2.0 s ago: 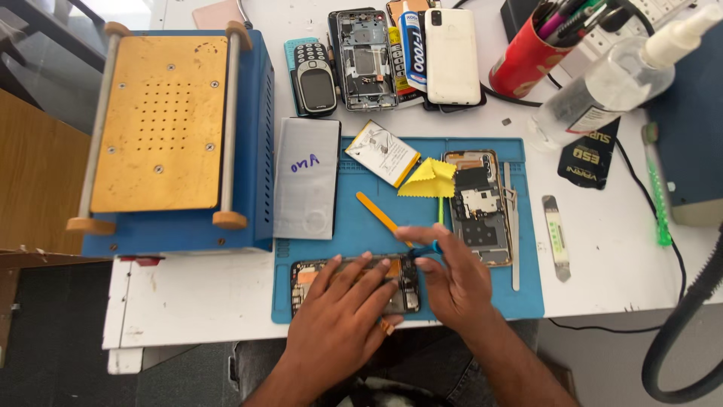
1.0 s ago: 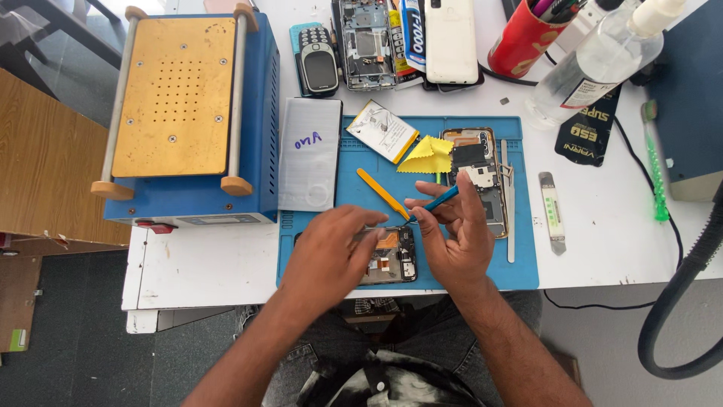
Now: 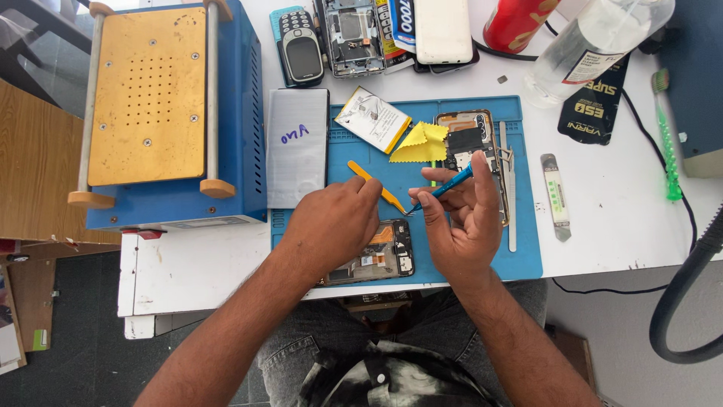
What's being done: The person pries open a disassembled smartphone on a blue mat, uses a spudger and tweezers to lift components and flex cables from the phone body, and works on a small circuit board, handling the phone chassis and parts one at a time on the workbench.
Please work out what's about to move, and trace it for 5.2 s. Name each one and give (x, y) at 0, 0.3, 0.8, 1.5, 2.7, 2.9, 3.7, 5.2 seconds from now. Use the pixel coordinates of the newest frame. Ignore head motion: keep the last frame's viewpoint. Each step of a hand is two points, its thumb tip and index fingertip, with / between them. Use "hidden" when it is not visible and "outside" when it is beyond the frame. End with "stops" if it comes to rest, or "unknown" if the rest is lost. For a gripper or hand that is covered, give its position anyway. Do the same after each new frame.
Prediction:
open smartphone chassis with orange flex cables: (352, 253) (352, 253) (352, 253) (352, 253) (352, 253) (352, 253) (352, 253) (344, 241)
blue precision screwdriver: (444, 188) (450, 185) (348, 214) (441, 315) (447, 249) (449, 247) (433, 243) (433, 231)
small black speaker module: (404, 249) (404, 249) (404, 249) (404, 249) (404, 249) (404, 249) (404, 249) (384, 217)
left hand: (376, 212)/(364, 203) (376, 204)/(368, 195) (377, 210)/(372, 201) (385, 312)/(373, 250) (376, 286)/(365, 275) (376, 284)/(365, 273) (376, 287)/(366, 274) (365, 279)/(333, 224)
right hand: (426, 199)/(473, 158) (425, 198)/(425, 175) (345, 244)/(342, 229) (436, 347)/(434, 331) (446, 264)/(442, 248) (452, 258)/(443, 243) (434, 272)/(429, 256) (417, 279)/(421, 230)

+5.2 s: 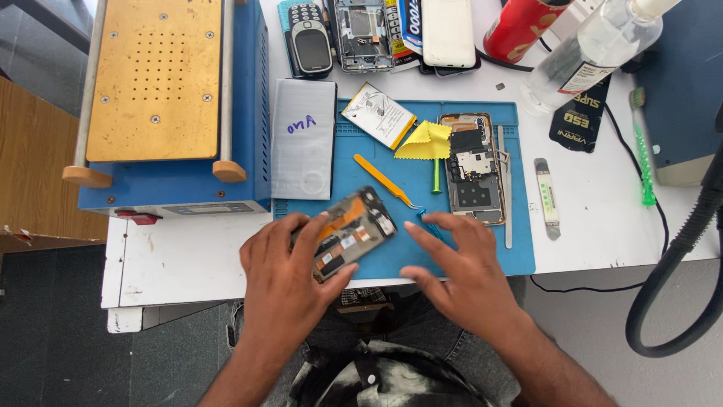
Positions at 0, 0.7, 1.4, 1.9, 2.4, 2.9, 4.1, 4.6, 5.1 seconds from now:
open smartphone chassis with orange flex cables: (339, 235) (328, 226) (327, 243) (340, 262) (340, 262) (348, 248) (349, 241) stops
orange curved tweezers: (385, 182) (385, 182) (384, 178) (383, 214) (389, 174) (437, 185) (483, 256) (452, 288) (441, 292)
small black speaker module: (380, 211) (362, 195) (365, 221) (383, 252) (383, 253) (396, 244) (399, 238) stops
left hand: (353, 276)/(324, 220) (350, 259)/(310, 211) (337, 283)/(309, 229) (342, 302)/(326, 243) (343, 303)/(326, 244) (350, 289)/(339, 232) (359, 282)/(350, 222) (358, 283)/(348, 224) (357, 284)/(346, 232)
right hand: (406, 275)/(410, 227) (372, 275)/(374, 202) (400, 201)/(403, 186) (409, 236)/(405, 222) (412, 192)/(409, 181) (460, 214)/(458, 198) (453, 276)/(463, 251) (418, 288)/(419, 268) (409, 283)/(410, 269)

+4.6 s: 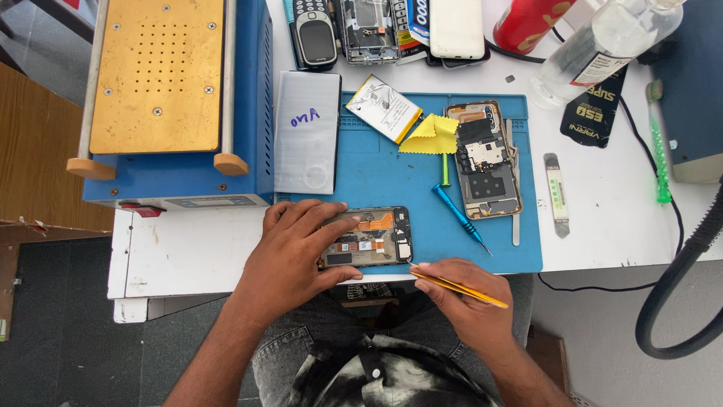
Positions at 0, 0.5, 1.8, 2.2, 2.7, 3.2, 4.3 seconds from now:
open smartphone chassis with orange flex cables: (352, 239) (352, 238) (350, 242) (352, 252) stops
orange curved tweezers: (456, 287) (446, 291) (478, 266) (479, 268) (474, 274) (463, 260) (445, 287)
small black speaker module: (403, 235) (403, 235) (400, 239) (400, 250) (401, 252) (400, 255) (401, 259)
left hand: (361, 279)/(352, 220) (361, 281)/(350, 228) (355, 283)/(349, 230) (352, 291)/(345, 237) (352, 295)/(344, 236) (350, 296)/(345, 246) (350, 298)/(350, 229)
right hand: (422, 286)/(423, 266) (413, 281)/(414, 267) (459, 263)/(453, 241) (452, 266)/(454, 249) (443, 269)/(447, 255) (431, 247)/(437, 243) (413, 263)/(429, 256)

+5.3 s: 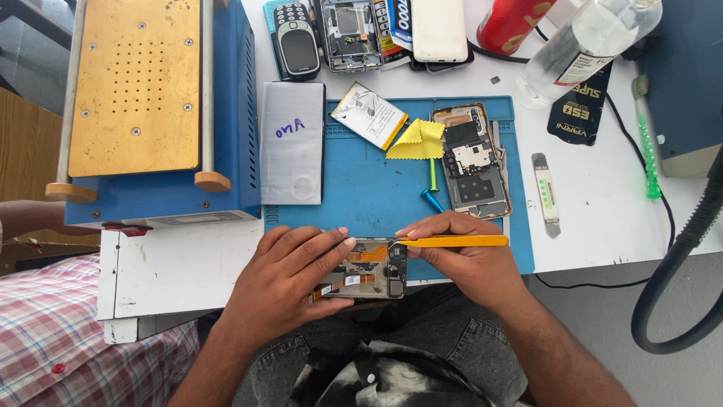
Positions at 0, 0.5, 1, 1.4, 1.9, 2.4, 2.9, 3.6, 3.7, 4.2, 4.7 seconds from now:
open smartphone chassis with orange flex cables: (348, 268) (351, 272) (354, 278) (355, 280) (349, 263) (348, 259) (348, 258) (347, 257) (346, 257) (346, 259) (366, 275)
orange curved tweezers: (452, 242) (446, 223) (447, 225) (440, 224) (474, 205) (436, 244) (446, 253) (502, 251) (477, 254) (454, 262) (454, 243)
small black speaker module: (396, 270) (400, 275) (400, 281) (400, 286) (396, 260) (396, 260) (394, 254) (445, 192) (437, 190) (414, 194) (414, 194)
left hand: (350, 308)/(350, 244) (349, 312)/(355, 247) (350, 319)/(355, 250) (349, 319)/(354, 250) (352, 304)/(351, 236) (351, 301)/(349, 233) (351, 297)/(348, 232) (352, 298)/(345, 233) (352, 300)/(345, 232) (352, 303)/(346, 235) (360, 317)/(366, 236)
right hand: (416, 251)/(412, 240) (418, 241)/(413, 232) (419, 246)/(417, 241) (416, 240)/(414, 239) (442, 212)/(438, 200) (412, 243)/(398, 222) (400, 251)/(401, 244) (461, 221)/(463, 209) (449, 222)/(449, 209) (430, 231)/(430, 208) (429, 260)/(411, 258)

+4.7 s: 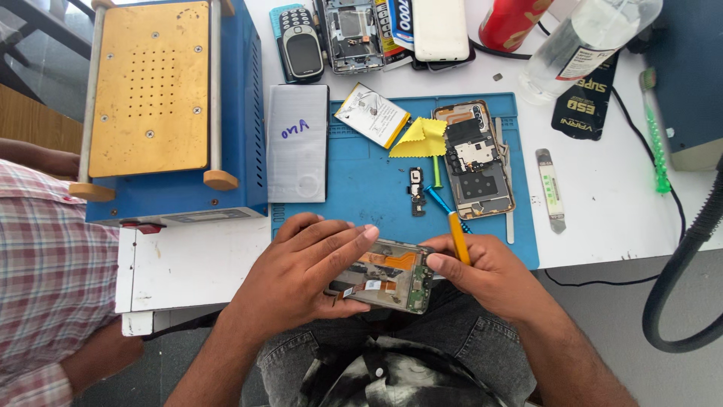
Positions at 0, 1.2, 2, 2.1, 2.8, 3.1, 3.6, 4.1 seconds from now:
open smartphone chassis with orange flex cables: (371, 271) (355, 206) (355, 213) (354, 213) (353, 213) (352, 213) (351, 212) (344, 213)
orange curved tweezers: (459, 240) (482, 251) (446, 268) (446, 270) (445, 278) (448, 286) (415, 327) (384, 321)
left hand: (365, 313)/(369, 232) (355, 230)/(354, 182) (351, 229)/(363, 183) (349, 229)/(361, 183) (346, 228)/(362, 185) (345, 227)/(362, 183) (345, 227)/(358, 181) (331, 221)/(349, 180)
right hand: (434, 257)/(416, 255) (488, 236)/(439, 251) (414, 277)/(419, 263) (413, 277)/(417, 262) (411, 283)/(415, 268) (411, 291)/(413, 275) (388, 319)/(383, 296) (371, 317)/(359, 289)

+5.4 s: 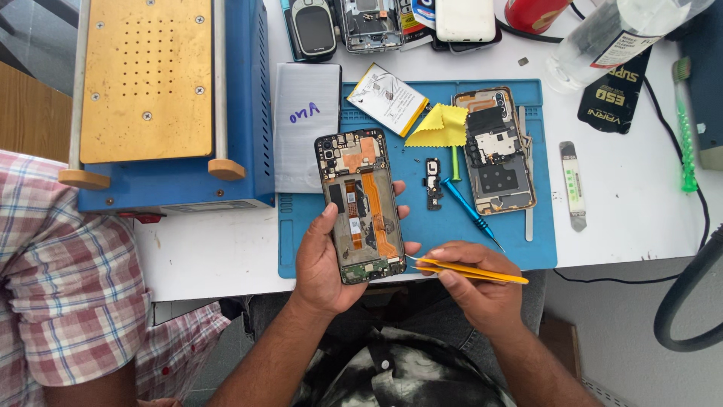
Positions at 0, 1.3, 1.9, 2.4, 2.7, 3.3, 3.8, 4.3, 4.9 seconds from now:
orange curved tweezers: (469, 271) (445, 298) (460, 286) (468, 286) (457, 292) (441, 304) (441, 304) (433, 307) (482, 286)
right hand: (444, 274)/(439, 257) (417, 292)/(414, 282) (432, 285)/(432, 272) (440, 284)/(438, 273) (428, 289)/(428, 278) (415, 295)/(411, 284) (414, 292)/(412, 283) (406, 294)/(404, 287) (444, 292)/(449, 266)

